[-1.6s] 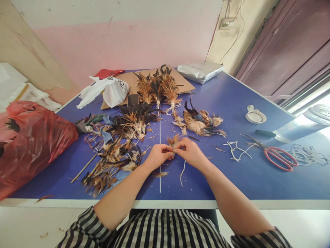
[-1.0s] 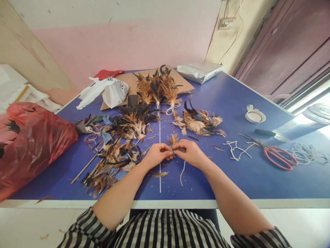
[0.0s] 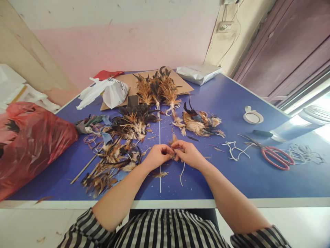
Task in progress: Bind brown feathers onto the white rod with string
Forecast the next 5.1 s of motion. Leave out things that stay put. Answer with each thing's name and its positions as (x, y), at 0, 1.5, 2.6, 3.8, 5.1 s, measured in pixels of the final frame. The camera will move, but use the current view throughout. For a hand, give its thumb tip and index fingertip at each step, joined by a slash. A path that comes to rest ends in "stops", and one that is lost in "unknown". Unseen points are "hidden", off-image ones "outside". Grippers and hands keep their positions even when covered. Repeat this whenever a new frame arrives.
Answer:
small bunch of brown feathers: (174, 147) (172, 153) (169, 134) (154, 124) (150, 132)
left hand: (172, 156)/(173, 154) (166, 156)/(169, 159) (165, 143)/(165, 144) (154, 135)/(153, 135) (170, 150)/(175, 150)
right hand: (177, 152)/(171, 150) (179, 153)/(176, 152) (184, 141)/(188, 129) (175, 145)/(175, 142) (194, 128)/(194, 126)

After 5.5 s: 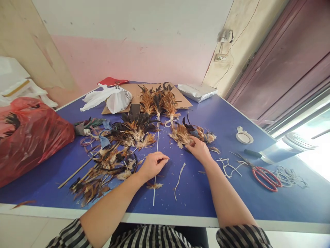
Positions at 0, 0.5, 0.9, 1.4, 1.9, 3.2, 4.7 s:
small bunch of fluffy tan feathers: hidden hidden (182, 138) (182, 139) (175, 144) (173, 145) (178, 143)
left hand: (167, 160)/(171, 161) (173, 157)/(174, 156) (183, 144)/(183, 148) (185, 146)/(186, 146) (180, 148)/(177, 150) (174, 150)/(174, 151) (175, 150)/(176, 151)
right hand: (187, 146)/(188, 139) (193, 140)/(191, 140) (189, 142)/(189, 142) (191, 142)/(189, 141) (186, 141)/(185, 141) (175, 146)/(175, 147) (178, 144)/(181, 147)

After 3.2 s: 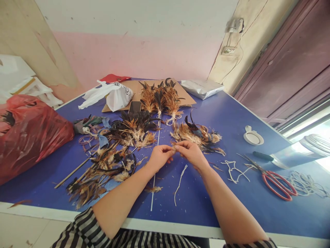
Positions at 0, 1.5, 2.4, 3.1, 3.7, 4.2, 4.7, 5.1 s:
small bunch of fluffy tan feathers: (174, 146) (180, 144) (171, 141) (176, 136) (184, 133) (183, 134) (176, 139) (174, 139)
left hand: (175, 151)/(175, 152) (176, 151)/(176, 152) (174, 150)/(172, 151) (181, 143)/(179, 143) (190, 137)/(188, 137) (186, 143)/(185, 144) (179, 145)/(179, 146) (176, 147)/(174, 148)
right hand: (176, 147)/(176, 148) (179, 145)/(182, 149) (190, 141)/(191, 138) (199, 135)/(201, 137) (200, 135)/(202, 137) (188, 138)/(189, 142) (179, 143)/(180, 144) (178, 144)/(180, 147)

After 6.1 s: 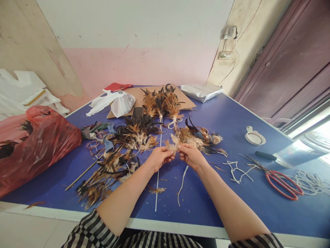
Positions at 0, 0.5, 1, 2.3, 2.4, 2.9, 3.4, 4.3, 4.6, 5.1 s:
small bunch of fluffy tan feathers: (172, 144) (168, 145) (168, 145) (169, 145) (169, 145) (169, 144) (167, 142) (173, 147) (175, 149) (178, 150)
left hand: (176, 152)/(175, 152) (173, 150)/(172, 151) (174, 149)/(174, 149) (173, 150)/(174, 151) (174, 151)/(175, 152) (174, 151)/(174, 152) (173, 149)/(173, 150) (176, 155)/(176, 157) (176, 158)/(176, 162) (176, 153)/(177, 151)
right hand: (179, 147)/(180, 150) (188, 140)/(187, 141) (174, 148)/(173, 147) (174, 153)/(174, 150) (174, 154)/(175, 151) (176, 151)/(177, 153) (176, 149)/(176, 150) (176, 154)/(175, 152) (174, 155)/(174, 153) (179, 147)/(180, 149)

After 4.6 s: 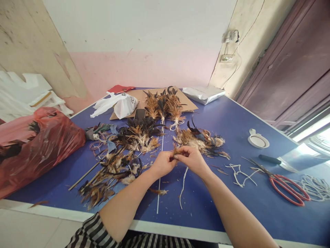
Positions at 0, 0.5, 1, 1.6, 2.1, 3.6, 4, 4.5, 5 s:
small bunch of fluffy tan feathers: (177, 151) (180, 152) (177, 151) (177, 151) (170, 145) (165, 143) (167, 143) stops
left hand: (178, 160)/(178, 164) (179, 155)/(179, 153) (180, 157)/(182, 158) (180, 156)/(181, 158) (173, 150)/(174, 150) (171, 147)/(171, 148) (172, 149)/(172, 149) (173, 150)/(174, 151) (174, 151)/(174, 152)
right hand: (176, 157)/(176, 155) (181, 149)/(182, 151) (178, 151)/(180, 153) (178, 151)/(179, 153) (177, 154)/(179, 143) (203, 148)/(198, 144) (198, 148)/(196, 146) (196, 148)/(196, 150) (200, 140)/(203, 144)

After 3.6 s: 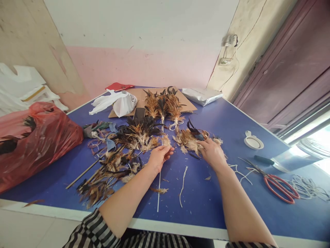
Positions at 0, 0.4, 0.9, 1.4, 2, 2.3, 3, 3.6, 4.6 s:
right hand: (202, 148)/(198, 144) (198, 148)/(195, 146) (196, 148)/(195, 150) (201, 140)/(203, 145) (182, 145)/(183, 150) (181, 146)/(182, 148) (176, 150)/(178, 151) (183, 145)/(184, 142) (176, 151)/(173, 149)

